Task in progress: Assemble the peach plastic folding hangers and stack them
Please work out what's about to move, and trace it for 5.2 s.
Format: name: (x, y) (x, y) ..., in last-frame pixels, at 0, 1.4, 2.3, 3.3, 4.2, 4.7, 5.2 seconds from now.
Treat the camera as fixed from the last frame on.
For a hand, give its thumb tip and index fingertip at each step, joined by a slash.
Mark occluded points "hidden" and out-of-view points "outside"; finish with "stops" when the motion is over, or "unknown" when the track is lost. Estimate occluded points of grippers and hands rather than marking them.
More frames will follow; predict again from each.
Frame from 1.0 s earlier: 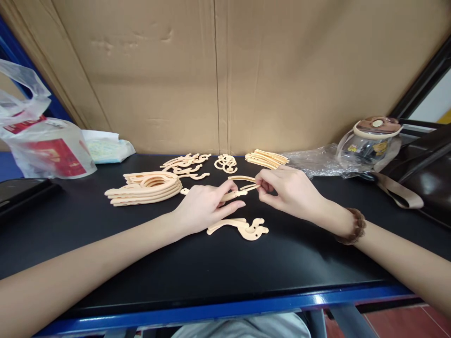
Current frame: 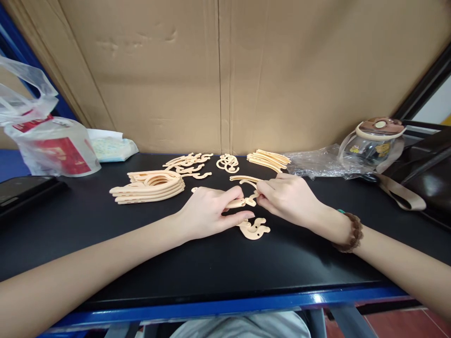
peach plastic hanger hook: (254, 195) (253, 177) (257, 177) (251, 187) (249, 183) (248, 190) (249, 185)
peach curved hanger arm: (229, 204) (227, 203) (225, 195) (225, 201) (225, 199) (225, 207) (226, 198)
left hand: (251, 214)/(236, 209) (249, 207)/(230, 208) (248, 201)/(217, 207) (247, 206)/(220, 211) (246, 203)/(219, 210) (244, 211)/(221, 215) (240, 199)/(222, 205)
right hand: (259, 192)/(265, 198) (250, 190)/(248, 196) (253, 186)/(249, 170) (248, 198)/(240, 182) (246, 194)/(240, 181) (244, 201)/(239, 184) (247, 190)/(245, 179)

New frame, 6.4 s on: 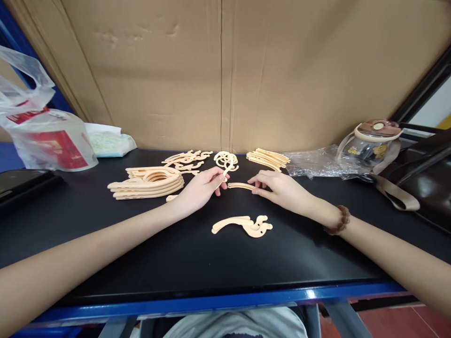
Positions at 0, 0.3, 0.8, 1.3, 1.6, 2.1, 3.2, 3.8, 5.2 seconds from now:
peach plastic hanger hook: (227, 159) (230, 158) (232, 158) (240, 164) (240, 168) (235, 169) (261, 143) (287, 155) (283, 156)
peach curved hanger arm: (204, 191) (212, 192) (208, 195) (208, 200) (210, 203) (208, 202) (242, 179) (253, 178) (249, 183)
peach curved hanger arm: (246, 186) (250, 186) (250, 186) (250, 192) (251, 194) (249, 194) (304, 176) (321, 193) (316, 194)
peach notched hanger end piece: (243, 219) (243, 219) (243, 219) (243, 219) (243, 219) (243, 219) (243, 219) (243, 219) (222, 181)
left hand: (229, 176)/(230, 182) (231, 176)/(234, 180) (233, 177)/(238, 177) (234, 185)/(242, 185) (237, 190)/(242, 191) (233, 188)/(239, 186) (233, 185)/(240, 187) (254, 225)/(250, 207) (232, 178)/(233, 185)
right hand: (252, 190)/(248, 187) (259, 184)/(252, 189) (253, 189)/(249, 187) (251, 196)/(244, 192) (250, 198)/(244, 196) (250, 196)/(244, 196) (253, 182)/(253, 163) (257, 182)/(251, 177) (253, 188)/(245, 181)

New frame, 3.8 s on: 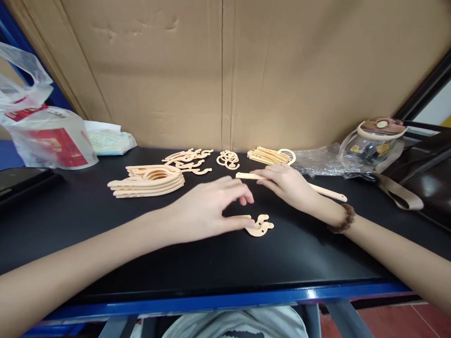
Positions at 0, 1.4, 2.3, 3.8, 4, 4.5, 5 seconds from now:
peach plastic hanger hook: (289, 153) (285, 154) (284, 153) (270, 169) (271, 169) hidden hidden
peach curved hanger arm: (254, 177) (250, 181) (249, 181) (246, 195) (246, 193) (249, 179) (250, 184)
peach curved hanger arm: (324, 192) (318, 193) (316, 193) (314, 196) (314, 194) (307, 193) (302, 192)
peach notched hanger end piece: (248, 218) (223, 179) (220, 183) (226, 196) (227, 195) (225, 180) (221, 179)
left hand: (255, 223)/(251, 205) (233, 176)/(233, 184) (240, 187)/(217, 194) (236, 199)/(221, 203) (237, 196)/(224, 199) (229, 180)/(231, 182) (224, 182)/(232, 187)
right hand: (258, 180)/(252, 175) (254, 187)/(246, 179) (254, 186)/(245, 178) (252, 200)/(238, 194) (252, 197)/(238, 191) (257, 189)/(256, 185) (267, 186)/(268, 181)

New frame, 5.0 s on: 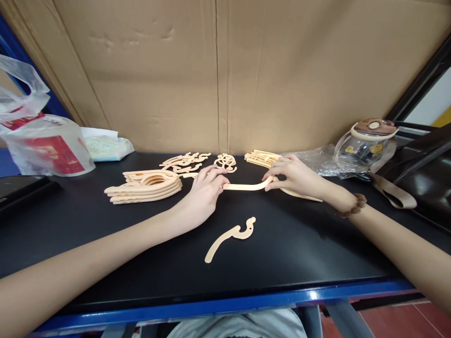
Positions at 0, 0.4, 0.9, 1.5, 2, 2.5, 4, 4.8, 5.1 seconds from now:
peach plastic hanger hook: hidden hidden hidden (252, 175) (243, 184) (242, 188) (227, 201) (220, 199) (216, 198)
peach curved hanger arm: (247, 187) (247, 191) (248, 195) (240, 195) (234, 197) (228, 202) (214, 218) (210, 199) (205, 210)
peach curved hanger arm: (298, 194) (291, 193) (281, 191) (270, 189) (265, 203) (263, 207) (245, 210) (253, 238) (266, 227)
peach notched hanger end piece: (218, 183) (224, 160) (235, 190) (224, 179) (226, 178) (222, 182) hidden (217, 196) (213, 198)
peach notched hanger end piece: (231, 233) (231, 233) (231, 233) (231, 233) (231, 233) (231, 233) (281, 207) (287, 204) (285, 203)
left hand: (221, 186)/(229, 191) (219, 185)/(239, 178) (233, 201)/(246, 189) (222, 187)/(233, 192) (225, 187)/(231, 164) (233, 187)/(227, 165) (219, 193)/(233, 187) (246, 217)/(262, 230) (275, 238)/(275, 223)
right hand: (263, 189)/(265, 184) (264, 191)/(263, 188) (258, 191)/(254, 177) (256, 202)/(249, 183) (249, 218)/(244, 198) (247, 222)/(236, 200) (271, 200)/(270, 200) (274, 193)/(276, 193) (285, 206)/(276, 198)

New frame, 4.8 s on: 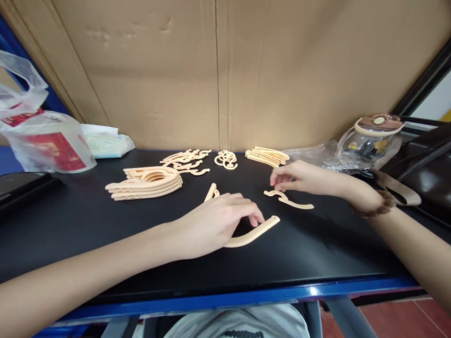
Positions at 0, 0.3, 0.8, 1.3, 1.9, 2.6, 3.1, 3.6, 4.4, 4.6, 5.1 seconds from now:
peach plastic hanger hook: (220, 196) (216, 195) (224, 183) (217, 173) (218, 175) (222, 178) (222, 178) (223, 179) (221, 185) stops
peach curved hanger arm: (209, 196) (204, 207) (205, 187) (192, 186) (195, 187) (206, 186) (204, 187) (202, 188) (198, 191) stops
peach curved hanger arm: (252, 235) (266, 224) (250, 217) (252, 207) (252, 205) (254, 205) (254, 207) (258, 214) (257, 218) (257, 219) (255, 215)
peach notched hanger end piece: (216, 193) (212, 195) (213, 174) (193, 170) (197, 173) (213, 170) (210, 172) (207, 172) (205, 176) stops
peach notched hanger end piece: (288, 201) (285, 200) (283, 200) (274, 189) (288, 204) (283, 213) (285, 220) (288, 219) (287, 222) (288, 223) (286, 219)
left hand: (246, 214)/(261, 227) (274, 235)/(275, 220) (265, 223)/(265, 222) (264, 210)/(254, 214) (268, 212)/(252, 210) (268, 211)/(256, 211) (270, 212)/(255, 212) (272, 223)/(260, 221) (269, 224)/(264, 220) (268, 226)/(261, 222) (267, 223)/(259, 220)
right hand: (274, 190)/(276, 190) (286, 203)/(277, 195) (278, 201)/(269, 191) (272, 183)/(267, 188) (276, 203)/(289, 217) (271, 209)/(280, 223) (273, 214)/(289, 230) (272, 217)/(295, 222) (270, 221)/(285, 236) (271, 226)/(282, 235) (270, 221)/(282, 231)

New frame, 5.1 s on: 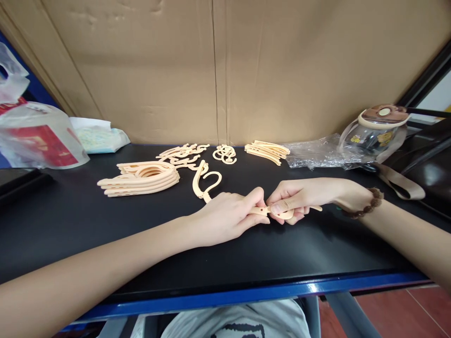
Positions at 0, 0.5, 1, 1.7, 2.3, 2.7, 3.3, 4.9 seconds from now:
peach plastic hanger hook: (218, 177) (217, 176) (207, 179) (218, 185) (226, 186) (234, 185) (242, 192) hidden
peach curved hanger arm: (195, 184) (194, 184) (188, 188) (186, 206) (215, 210) (228, 206) (242, 213) hidden
peach curved hanger arm: (255, 210) (256, 211) (253, 205) (267, 202) (256, 201) (259, 195) (257, 195) hidden
peach notched hanger end piece: (203, 169) (202, 169) (194, 173) (191, 199) (197, 201) (210, 192) (223, 196) hidden
peach notched hanger end piece: (288, 214) (288, 216) (282, 200) (262, 179) (276, 188) (263, 178) (235, 186) hidden
left hand: (268, 218)/(260, 215) (270, 218)/(261, 214) (266, 208)/(257, 208) (259, 207)/(271, 204) (199, 211)/(235, 194) (217, 202)/(238, 183) (233, 210)/(245, 183) unknown
right hand: (271, 216)/(283, 226) (269, 217)/(280, 229) (271, 212)/(279, 219) (284, 184)/(278, 195) (273, 199)/(263, 198) (263, 183)/(257, 181) (253, 205)/(243, 197) (260, 197)/(251, 188)

